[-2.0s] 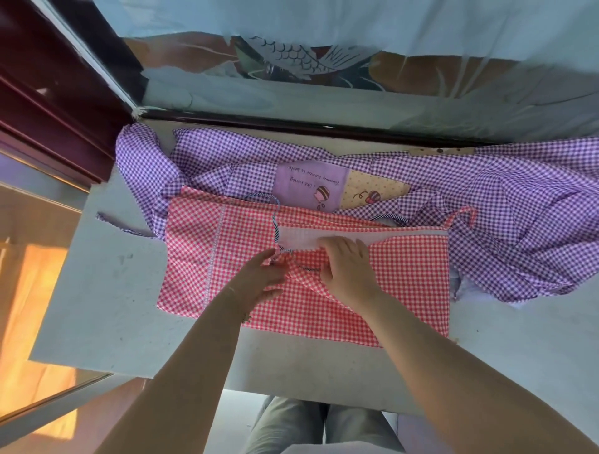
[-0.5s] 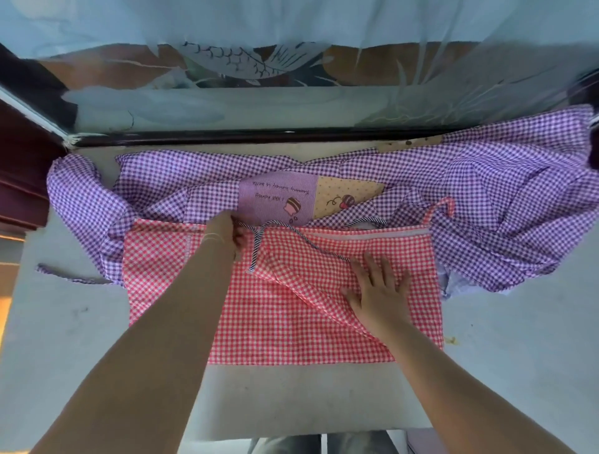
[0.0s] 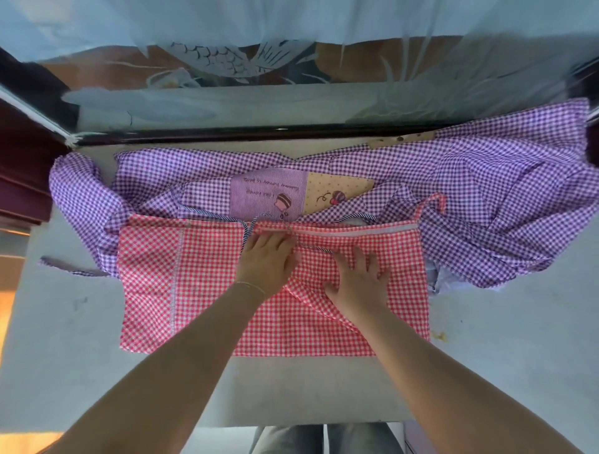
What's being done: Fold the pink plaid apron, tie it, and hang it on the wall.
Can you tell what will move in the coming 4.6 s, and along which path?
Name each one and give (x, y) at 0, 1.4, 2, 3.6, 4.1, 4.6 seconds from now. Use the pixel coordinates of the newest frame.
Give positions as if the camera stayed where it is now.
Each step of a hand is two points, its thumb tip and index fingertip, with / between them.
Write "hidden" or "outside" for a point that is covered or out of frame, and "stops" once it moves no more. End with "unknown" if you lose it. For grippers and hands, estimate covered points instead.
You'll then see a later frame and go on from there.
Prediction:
pink plaid apron: (285, 295) (285, 289) (293, 286) (307, 284) (304, 282) (290, 285)
left hand: (296, 251)/(290, 240) (322, 309)/(325, 279) (328, 329)/(320, 282) (304, 259)/(290, 258) (282, 262)/(276, 258) (248, 273)/(249, 264)
right hand: (321, 279)/(336, 246) (420, 330)/(404, 297) (424, 312)/(417, 315) (368, 267)/(370, 246) (354, 262)/(361, 237) (294, 276)/(298, 248)

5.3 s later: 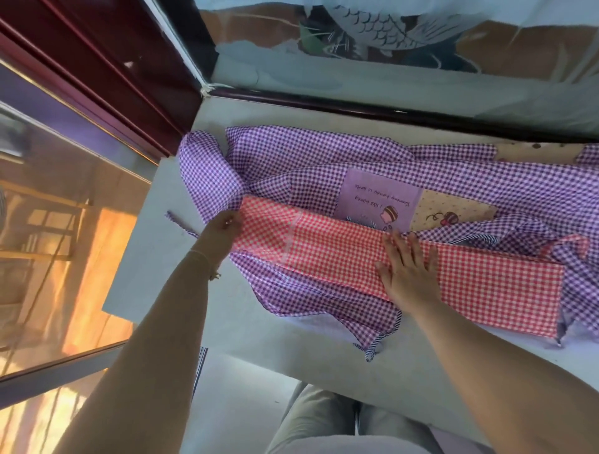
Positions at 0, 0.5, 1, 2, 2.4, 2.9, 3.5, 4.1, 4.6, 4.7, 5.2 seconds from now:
pink plaid apron: (374, 262) (375, 263) (376, 264) (379, 262) (381, 265) (374, 264) (381, 263) (431, 277) (450, 281) (451, 282) (440, 277)
left hand: (244, 216)/(251, 220) (327, 222)/(314, 212) (365, 226)/(347, 222) (363, 146)/(366, 134) (374, 266)/(378, 241) (275, 260)/(250, 244) (270, 251)/(231, 243) (365, 258)/(373, 249) (413, 268)/(411, 255) (422, 262)/(421, 253) (412, 279)/(407, 253)
right hand: (380, 259)/(389, 231) (380, 259)/(388, 233) (379, 260)/(389, 233) (379, 260)/(387, 239) (381, 259)/(389, 234) (379, 259)/(382, 232) (334, 260)/(370, 226) (336, 259)/(368, 224) (434, 231)/(413, 238) (433, 233)/(418, 260) (434, 264)/(438, 273)

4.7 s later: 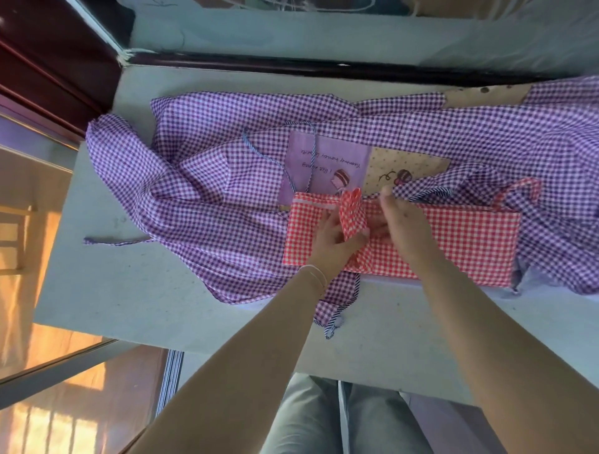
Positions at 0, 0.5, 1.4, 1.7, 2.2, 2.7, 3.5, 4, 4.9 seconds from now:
pink plaid apron: (402, 242) (395, 239) (391, 238) (423, 232) (466, 232) (448, 247) (437, 245) (431, 245) (459, 249)
left hand: (371, 224)/(371, 215) (366, 244)/(361, 218) (321, 235)/(305, 233) (369, 228)/(358, 211) (456, 235)/(453, 217) (463, 298)/(452, 249) (388, 266)/(373, 231) (421, 286)/(398, 251) (458, 277)/(464, 279)
right hand: (377, 189)/(370, 223) (389, 226)/(395, 236) (377, 261)/(386, 227) (388, 270)/(387, 219) (431, 254)/(428, 239) (489, 237)/(483, 240) (436, 241)/(426, 237) (413, 224)/(391, 233) (387, 313)/(381, 286)

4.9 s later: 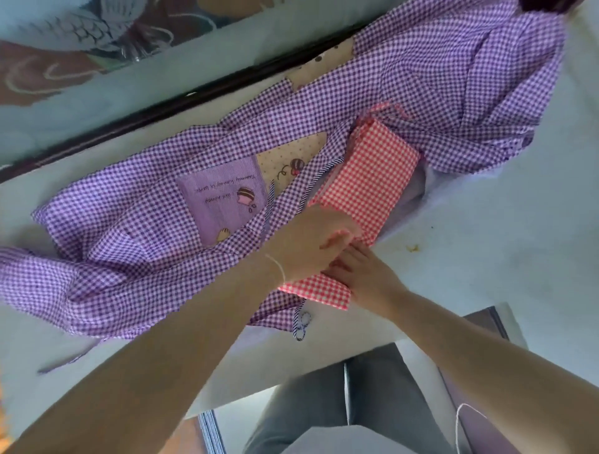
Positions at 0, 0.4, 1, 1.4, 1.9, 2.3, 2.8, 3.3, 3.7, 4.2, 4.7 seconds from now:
pink plaid apron: (351, 206) (347, 219) (360, 199) (361, 197) (361, 197) (354, 214) (350, 201) (350, 188) (351, 181) (361, 181) (404, 186)
left hand: (349, 233)/(357, 232) (314, 262)/(340, 242) (327, 236)/(311, 234) (325, 219)/(309, 224) (320, 219)/(313, 230) (336, 183)/(325, 197) (334, 199)/(322, 206) (328, 193)/(327, 190) (351, 205)/(360, 216) (358, 188)/(339, 187) (354, 160)/(371, 161)
right hand: (330, 288)/(316, 267) (332, 289)/(324, 269) (361, 245)/(356, 255) (369, 229)/(376, 236) (362, 262)/(367, 219) (371, 277)/(361, 243) (376, 209)/(373, 213) (377, 167)/(373, 172) (377, 161)/(376, 172) (364, 152)/(367, 147) (427, 121)/(397, 138)

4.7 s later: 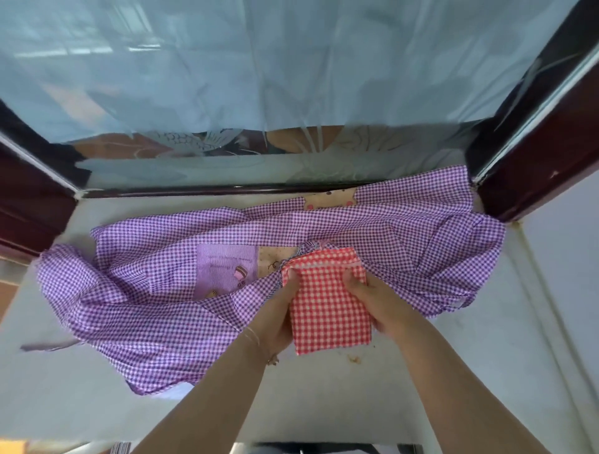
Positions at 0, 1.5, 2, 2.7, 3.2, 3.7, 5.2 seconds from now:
pink plaid apron: (328, 300) (301, 292) (258, 236) (218, 162) (257, 167) (256, 175) (182, 143)
left hand: (300, 271)/(318, 275) (292, 299)/(296, 273) (267, 257)/(264, 233) (235, 185)/(225, 185) (230, 184)/(222, 193) (240, 191)/(233, 182) (197, 169)/(204, 175)
right hand: (342, 265)/(333, 267) (364, 238)/(313, 207) (365, 199)/(346, 164) (334, 183)/(314, 132) (407, 27)/(302, 117) (266, 154)/(279, 113) (235, 173)/(224, 169)

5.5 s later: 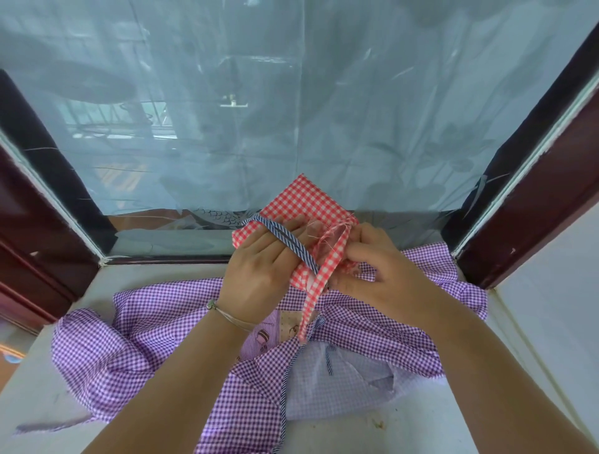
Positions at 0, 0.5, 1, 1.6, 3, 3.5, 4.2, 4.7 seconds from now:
pink plaid apron: (299, 227) (308, 243) (302, 229) (302, 233) (322, 257) (328, 262) (321, 238) (317, 239)
left hand: (304, 247)/(310, 223) (297, 253)/(296, 248) (311, 248)/(315, 239) (296, 249)/(301, 241) (308, 255)/(310, 244) (308, 257)/(313, 250) (307, 242)/(300, 244) (301, 240)/(298, 236)
right hand: (324, 280)/(314, 264) (364, 235)/(341, 224) (355, 218)/(358, 217) (338, 229)/(324, 233) (341, 250)/(353, 235) (347, 224)/(354, 229) (346, 244)/(339, 230) (349, 244)/(338, 232)

